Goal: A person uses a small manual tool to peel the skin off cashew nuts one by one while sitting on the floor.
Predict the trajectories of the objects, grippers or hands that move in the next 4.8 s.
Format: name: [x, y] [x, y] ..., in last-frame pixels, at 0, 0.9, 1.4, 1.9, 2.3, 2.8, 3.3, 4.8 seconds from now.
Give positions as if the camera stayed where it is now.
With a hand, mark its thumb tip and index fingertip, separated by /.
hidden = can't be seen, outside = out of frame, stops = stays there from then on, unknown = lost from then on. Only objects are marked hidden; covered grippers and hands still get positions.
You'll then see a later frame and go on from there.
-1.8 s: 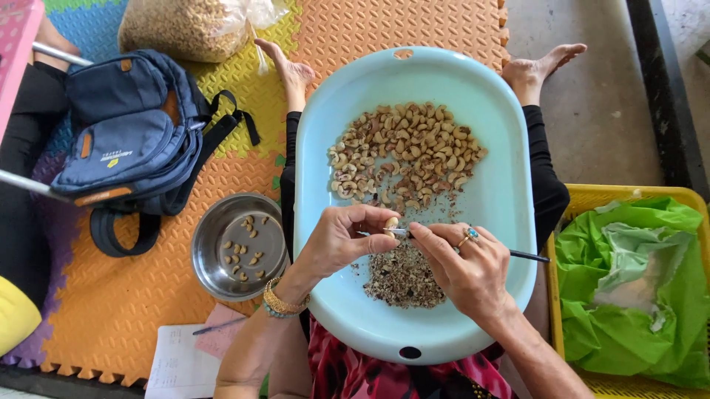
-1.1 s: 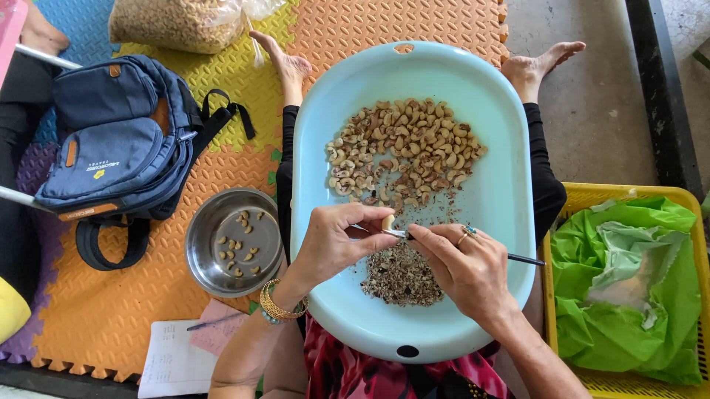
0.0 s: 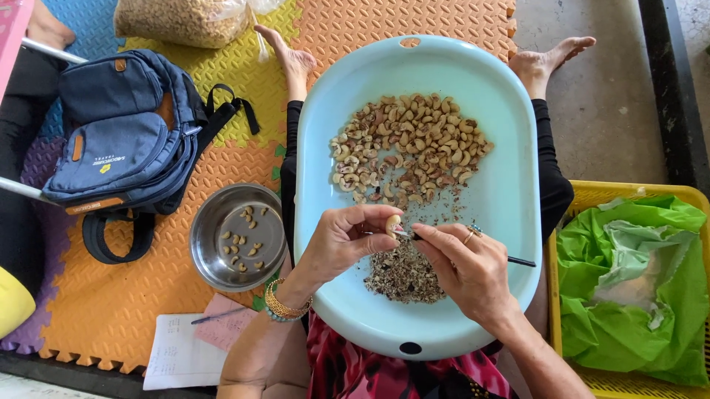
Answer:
small black-handled peeling knife: [463, 247] [466, 246] [477, 250] [464, 243] [451, 241] [453, 236] [464, 245] [471, 245]
right hand: [421, 239]/[415, 230] [426, 237]/[414, 224] [431, 238]/[416, 227] [432, 233]/[420, 221] [411, 234]/[408, 224] [424, 230]/[415, 212] [420, 235]/[410, 221] [422, 238]/[411, 227]

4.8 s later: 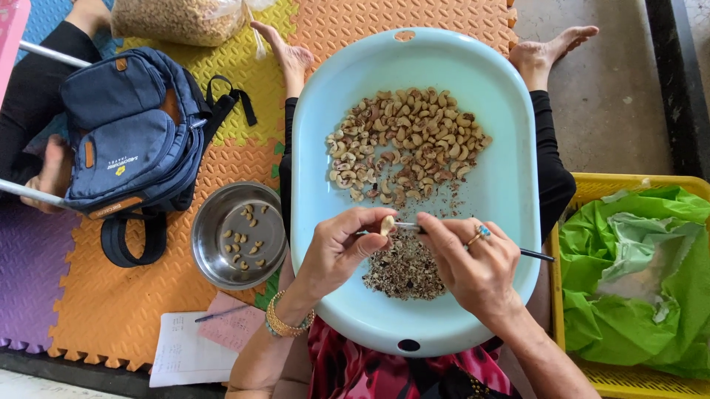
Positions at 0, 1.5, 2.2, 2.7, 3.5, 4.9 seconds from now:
small black-handled peeling knife: [473, 241] [461, 246] [470, 239] [473, 236] [478, 233] [450, 225]
cashew nut: [386, 225] [386, 225] [347, 222] hidden hidden hidden
left hand: [387, 237]/[392, 213] [388, 243]/[389, 215] [342, 227]/[352, 209] [269, 245]/[251, 237] [362, 189]/[369, 190] [414, 236]/[420, 206]
right hand: [423, 234]/[411, 223] [421, 238]/[411, 224] [436, 224]/[430, 212] [440, 220]/[432, 210] [442, 218]/[438, 207] [430, 219]/[425, 210]

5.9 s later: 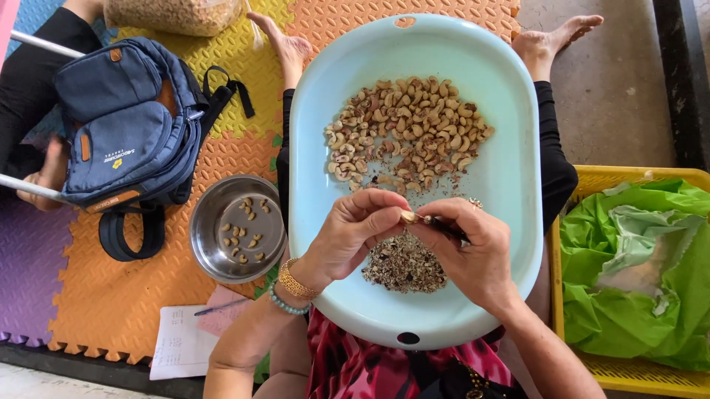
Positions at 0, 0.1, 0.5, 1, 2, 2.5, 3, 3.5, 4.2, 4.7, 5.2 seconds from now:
small black-handled peeling knife: [446, 228] [446, 226] [443, 228] [448, 232] [474, 238] [459, 228] [468, 217] [470, 227] [467, 229] [454, 225] [456, 224]
cashew nut: [408, 216] [410, 214] [403, 216] [396, 208] [393, 211] [362, 202] hidden hidden [410, 199] [409, 203] [416, 212]
left hand: [394, 212]/[399, 201] [393, 215]/[397, 204] [403, 234]/[405, 201] [395, 224]/[393, 194] [386, 231]/[389, 206] [356, 221]/[361, 193] [365, 194]/[366, 171] [388, 212]/[394, 184] [405, 220]/[407, 192] [404, 220]/[408, 191] [400, 223]/[405, 192]
right hand: [415, 223]/[417, 215] [418, 220]/[418, 212] [417, 222]/[411, 212] [422, 232]/[404, 205] [428, 220]/[429, 202] [417, 219]/[418, 200] [425, 209]/[422, 192] [432, 228]/[423, 195] [434, 222]/[422, 195] [438, 222]/[422, 197] [421, 226]/[420, 201]

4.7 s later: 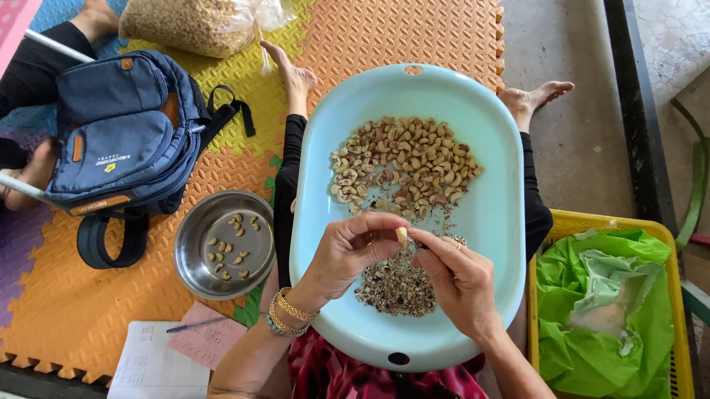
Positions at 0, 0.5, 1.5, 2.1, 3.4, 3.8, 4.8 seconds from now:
small black-handled peeling knife: [438, 259] [441, 259] [439, 258] [439, 247] [473, 259] [470, 257] [457, 259]
left hand: [396, 252]/[402, 226] [392, 254]/[399, 227] [398, 253]/[402, 239] [396, 260]/[401, 239] [350, 208]/[370, 193] [351, 219]/[361, 213] [413, 255]/[422, 241]
right hand: [424, 256]/[412, 232] [409, 259]/[410, 235] [424, 247]/[415, 245] [421, 246]/[413, 242] [461, 242]/[454, 225] [455, 250]/[446, 230] [426, 254]/[427, 236]

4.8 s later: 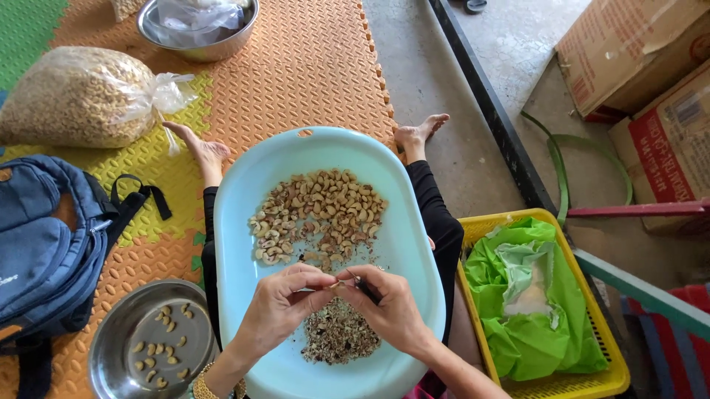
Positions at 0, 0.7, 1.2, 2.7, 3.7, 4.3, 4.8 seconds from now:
cashew nut: [336, 285] [335, 290] [332, 285] [328, 286] [318, 278] [318, 281] [317, 286]
left hand: [330, 298]/[336, 283] [326, 293]/[331, 279] [326, 297]/[330, 273] [327, 307]/[332, 274] [316, 297]/[318, 264] [317, 294]/[317, 267] [312, 296]/[317, 271]
right hand: [342, 294]/[337, 278] [338, 301]/[340, 288] [337, 301]/[344, 289] [335, 303]/[329, 291] [340, 297]/[329, 281] stops

